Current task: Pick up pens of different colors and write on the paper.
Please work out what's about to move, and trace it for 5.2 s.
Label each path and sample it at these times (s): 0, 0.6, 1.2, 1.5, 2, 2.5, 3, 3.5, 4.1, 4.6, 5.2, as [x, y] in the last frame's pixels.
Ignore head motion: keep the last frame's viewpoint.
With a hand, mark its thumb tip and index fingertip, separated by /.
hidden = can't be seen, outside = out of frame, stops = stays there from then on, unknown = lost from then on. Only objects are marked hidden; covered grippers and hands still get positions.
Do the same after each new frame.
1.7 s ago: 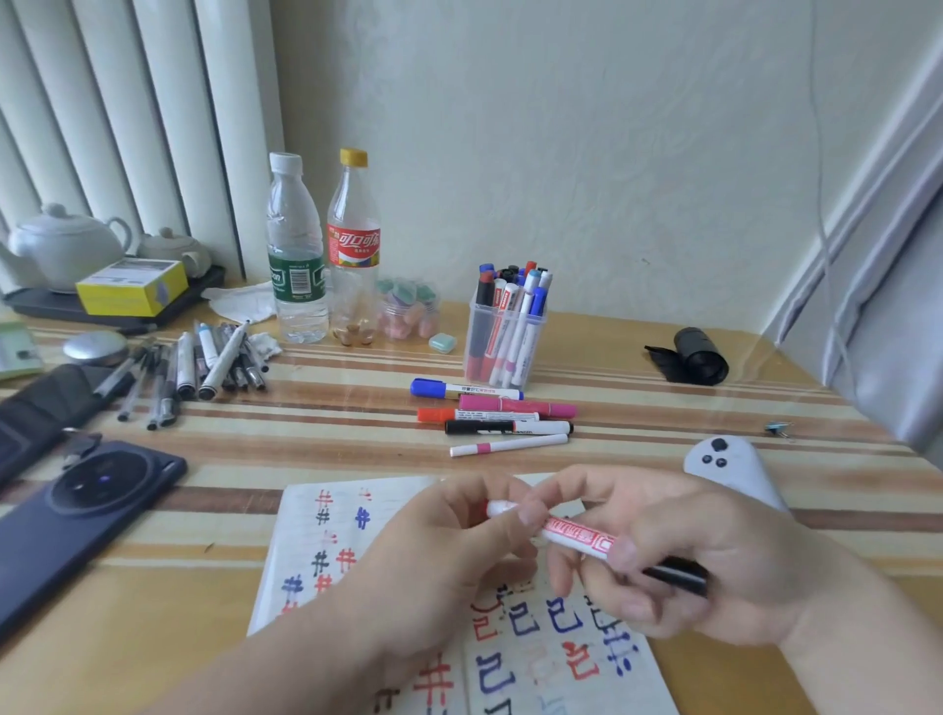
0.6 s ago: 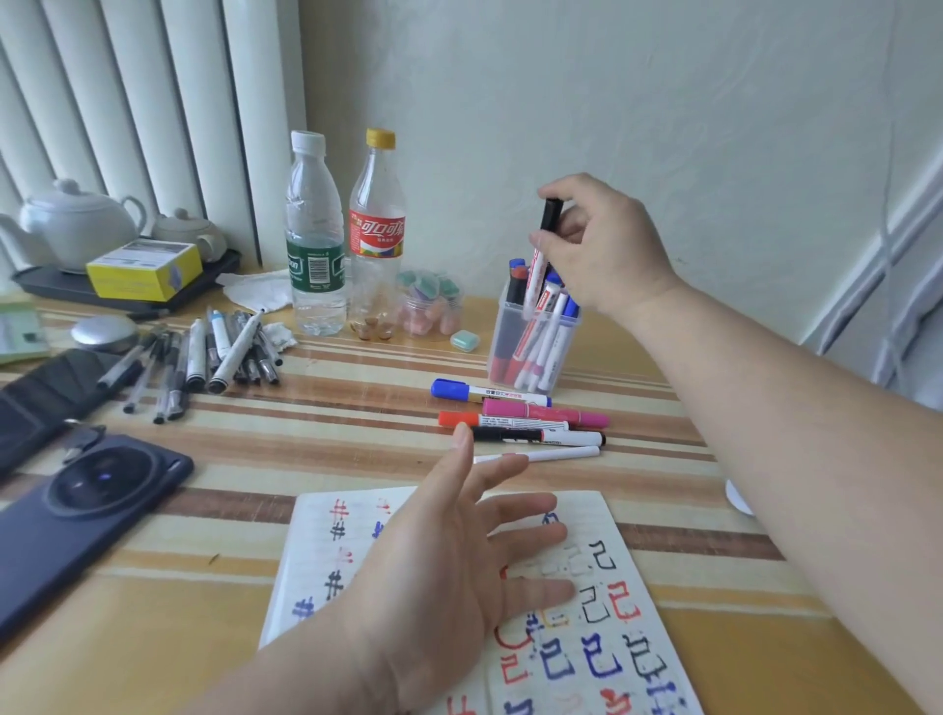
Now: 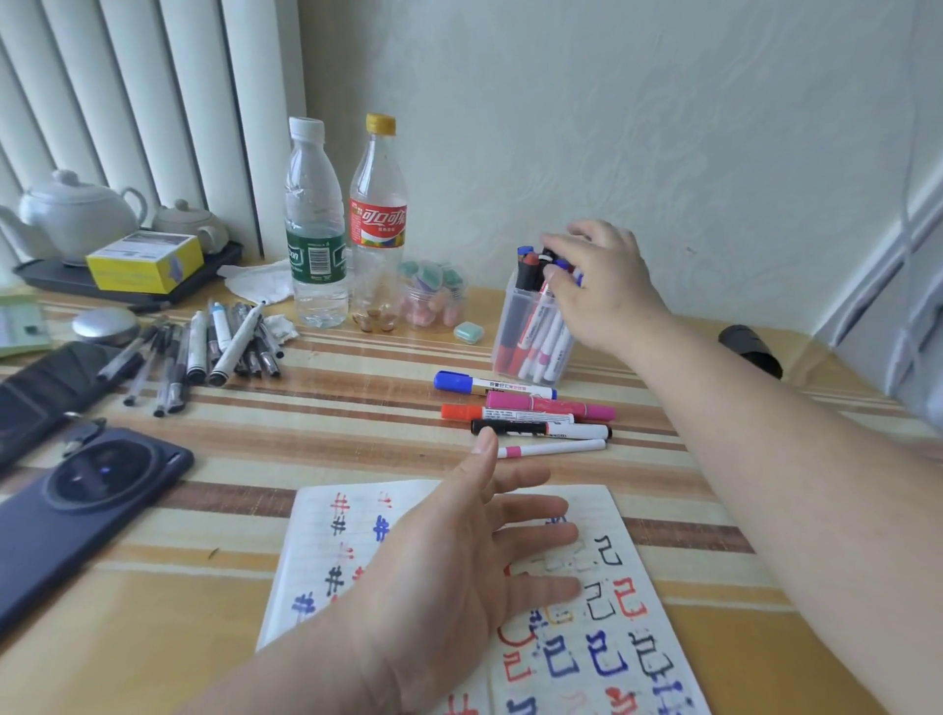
thin white pen with pink band: [542, 448] [542, 448] [545, 457] [551, 439] [690, 557] [728, 560] [658, 623] [695, 568] [810, 504] outside outside
small white pen cap: hidden hidden hidden [504, 435] [757, 546] [808, 555] [603, 572] [600, 566] [597, 559] hidden hidden
left hand: [502, 419]/[558, 467] [511, 426]/[560, 480] [500, 440]/[559, 497] [538, 480]/[558, 513] [613, 582]/[602, 585] [616, 551]/[574, 625] [592, 577]/[565, 454] [611, 602]/[594, 589] [558, 500]/[537, 601] [617, 580]/[600, 641] [629, 629]/[594, 667]
right hand: [551, 265]/[539, 241] [548, 283]/[535, 243] [550, 452]/[535, 448] [565, 442]/[551, 440] [613, 547]/[612, 551] [649, 516]/[629, 552] [632, 564]/[617, 615] [615, 550]/[588, 563] [736, 444]/[726, 491] outside outside

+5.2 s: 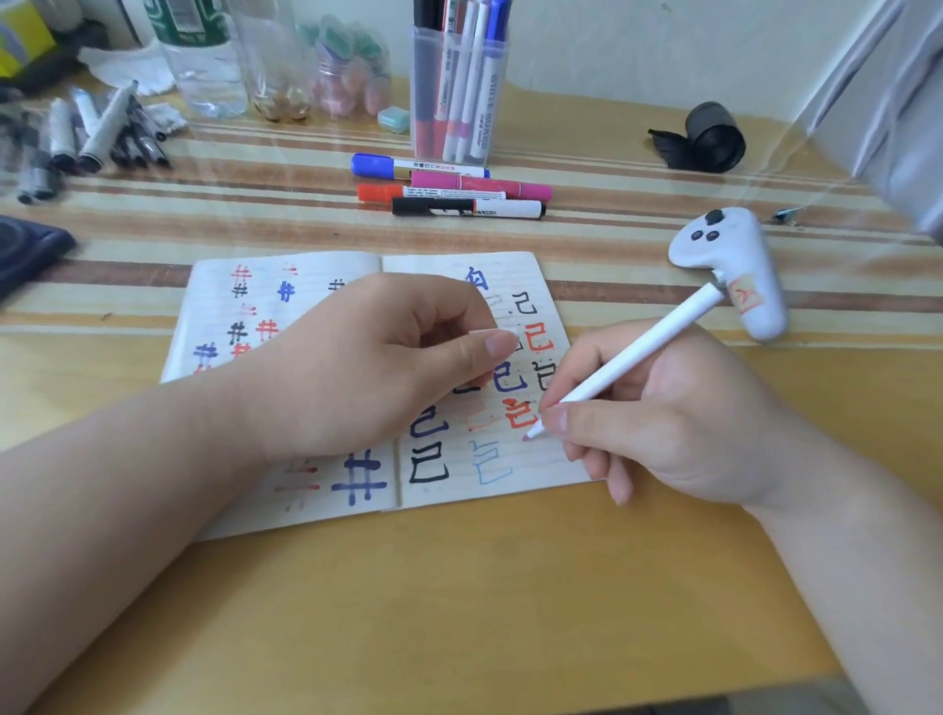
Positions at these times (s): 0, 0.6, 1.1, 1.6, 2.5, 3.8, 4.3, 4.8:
thin white pen with pink band: [625, 361] [627, 367] [635, 362] [637, 367] [635, 366] [638, 376] [674, 324] [687, 319]
left hand: [513, 326]/[486, 370] [520, 337]/[495, 368] [523, 333]/[501, 365] [518, 335]/[495, 369] [517, 335]/[494, 369] [518, 338]/[498, 369] [538, 352]/[509, 370] [522, 365]/[512, 371]
right hand: [551, 416]/[555, 418] [548, 415]/[563, 421] [563, 407]/[574, 416] [570, 419]/[570, 424] [563, 422]/[581, 431] [578, 445]/[586, 446] [576, 353]/[599, 351] [599, 346]/[605, 343]

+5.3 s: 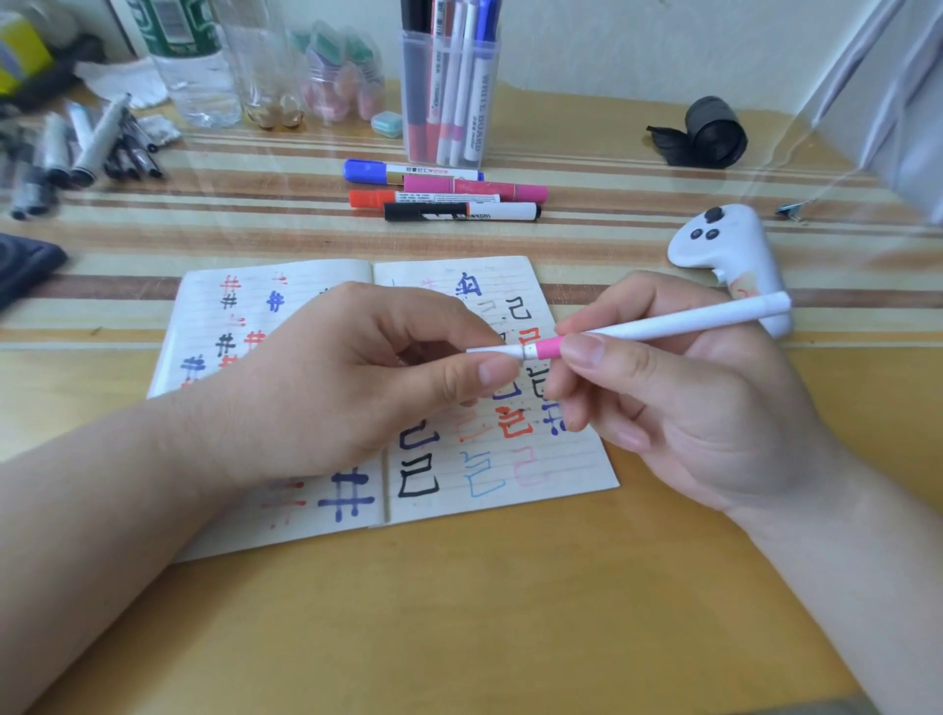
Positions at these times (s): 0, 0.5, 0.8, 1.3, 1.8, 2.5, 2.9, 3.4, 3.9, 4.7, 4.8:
thin white pen with pink band: [648, 327] [597, 341] [526, 356] [520, 358] [492, 363] [519, 311] [496, 207] outside outside [433, 78] [433, 84]
small white pen cap: [497, 351] [466, 345] [451, 344] [424, 341] [398, 338] [402, 342] [398, 273] outside hidden hidden hidden
left hand: [510, 357]/[510, 380] [520, 349]/[520, 361] [472, 274]/[494, 331] [497, 300]/[487, 354] [432, 255]/[450, 347] [464, 288]/[431, 306] [395, 201]/[409, 251] [262, 98]/[379, 185] [293, 105]/[396, 215] [321, 134]/[397, 244] [322, 137]/[397, 244]
right hand: [573, 343]/[566, 343] [591, 330]/[544, 303] [552, 348]/[534, 359] [541, 349]/[552, 372] [506, 367]/[512, 362] [591, 314]/[578, 307] [521, 141]/[509, 161] outside outside outside/[430, 14] [438, 11]/[430, 2]

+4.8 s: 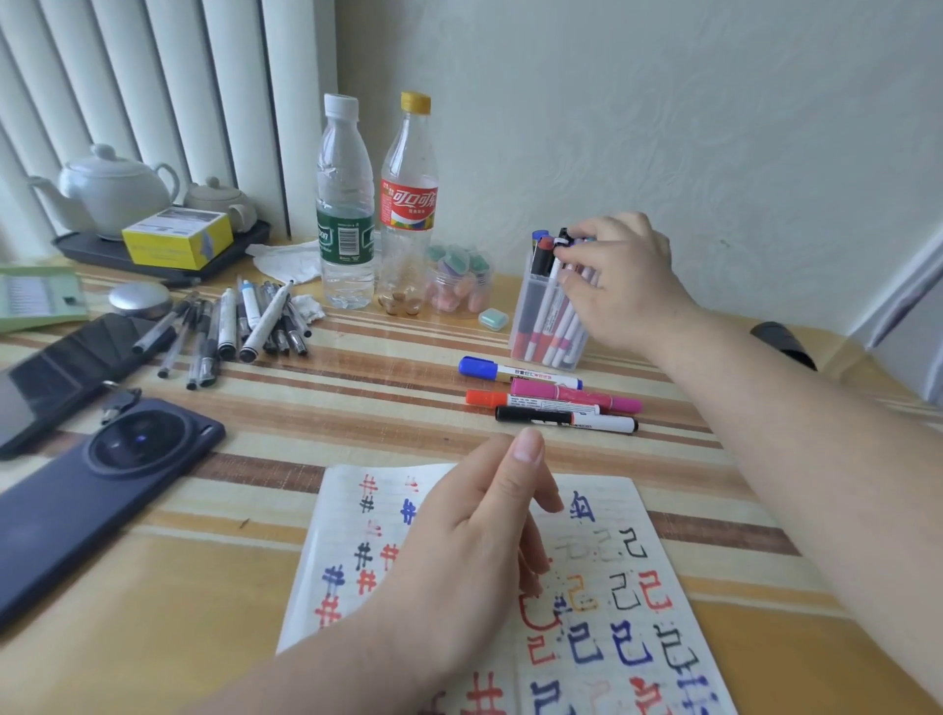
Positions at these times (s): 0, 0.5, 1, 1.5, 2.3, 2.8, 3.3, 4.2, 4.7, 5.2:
black and white whiteboard marker: [567, 419] [567, 419] [554, 427] [685, 517] [626, 535] [651, 511] [677, 520] [684, 519] [788, 491] [848, 640]
black marker cap: [511, 413] [511, 413] [513, 423] [763, 468] [562, 476] [566, 561] [561, 549] [551, 529] [589, 569] [649, 631]
left hand: [528, 434]/[557, 506] [529, 451]/[522, 508] [543, 493]/[518, 545] [628, 540]/[603, 508] [566, 526]/[610, 422] [634, 569]/[662, 546] [675, 575]/[673, 599] [616, 570]/[616, 486] [628, 604]/[653, 569] [711, 684]/[687, 652]
right hand: [566, 268]/[557, 257] [585, 423]/[569, 429] [589, 435]/[578, 422] [644, 553]/[643, 559] [653, 556]/[619, 538] [659, 539]/[630, 518] [670, 539]/[655, 545] [661, 534]/[657, 536] [707, 522]/[721, 551] outside

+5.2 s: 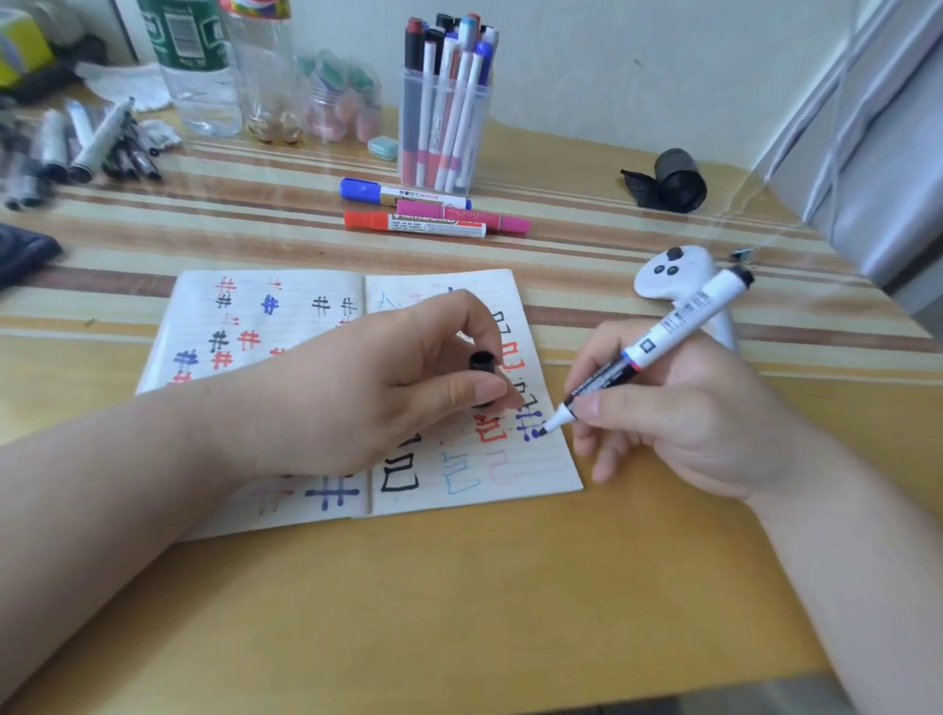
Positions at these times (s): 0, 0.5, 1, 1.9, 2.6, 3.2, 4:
black and white whiteboard marker: [645, 351] [640, 376] [636, 381] [647, 362] [649, 366] [647, 372] [639, 383]
black marker cap: [482, 363] [500, 384] stops
left hand: [509, 371]/[500, 361] [510, 395]/[510, 392] [526, 386]/[516, 397] [512, 404]/[509, 392] [508, 407]/[507, 395] [511, 407]/[506, 395] [516, 410]/[508, 390]
right hand: [575, 411]/[575, 410] [562, 421]/[577, 424] [555, 423]/[573, 425] [570, 415]/[589, 414] [571, 420]/[585, 416] [574, 428]/[589, 426] [558, 435]/[578, 437]

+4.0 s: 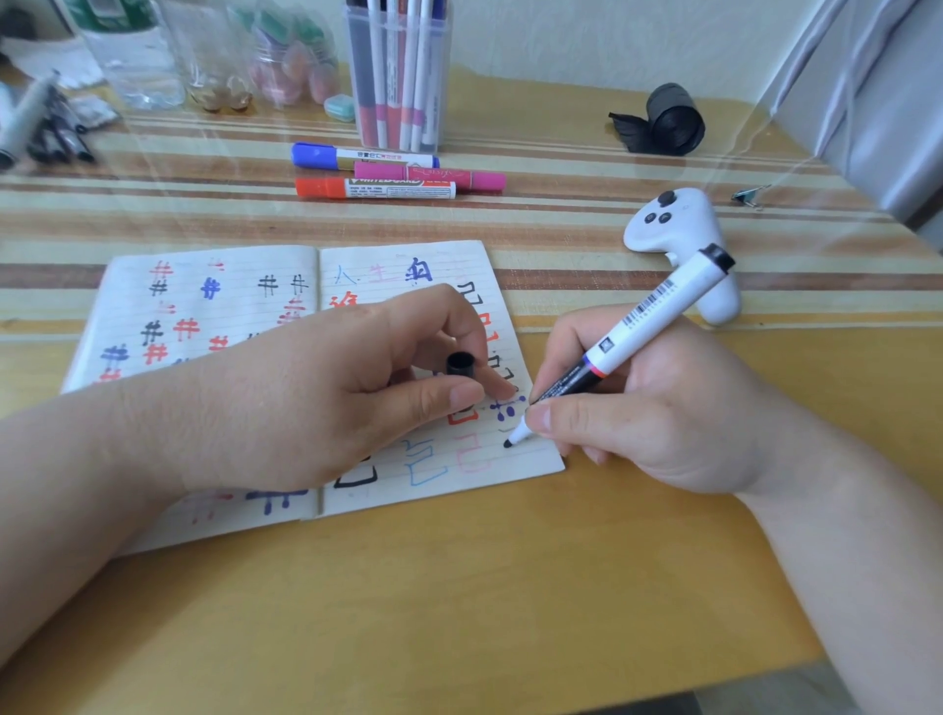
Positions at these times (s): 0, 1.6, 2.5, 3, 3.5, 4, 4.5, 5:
black and white whiteboard marker: [619, 346] [630, 345] [644, 316] [603, 328] [537, 306] [353, 207] [324, 240] [377, 164]
black marker cap: [460, 364] [461, 365] [439, 360] [442, 367] [399, 319] [188, 236] [207, 252] hidden
left hand: [474, 388]/[471, 365] [468, 384]/[472, 367] [473, 396]/[454, 367] [492, 394]/[483, 355] [445, 325]/[450, 336] [207, 101]/[286, 230] [178, 102]/[304, 165] [307, 153]/[301, 202]
right hand: [529, 412]/[552, 414] [539, 429]/[566, 427] [547, 362]/[539, 328] [534, 364]/[535, 336] [592, 275]/[541, 287] [342, 161]/[403, 199] [288, 214]/[363, 241] [371, 200]/[352, 193]

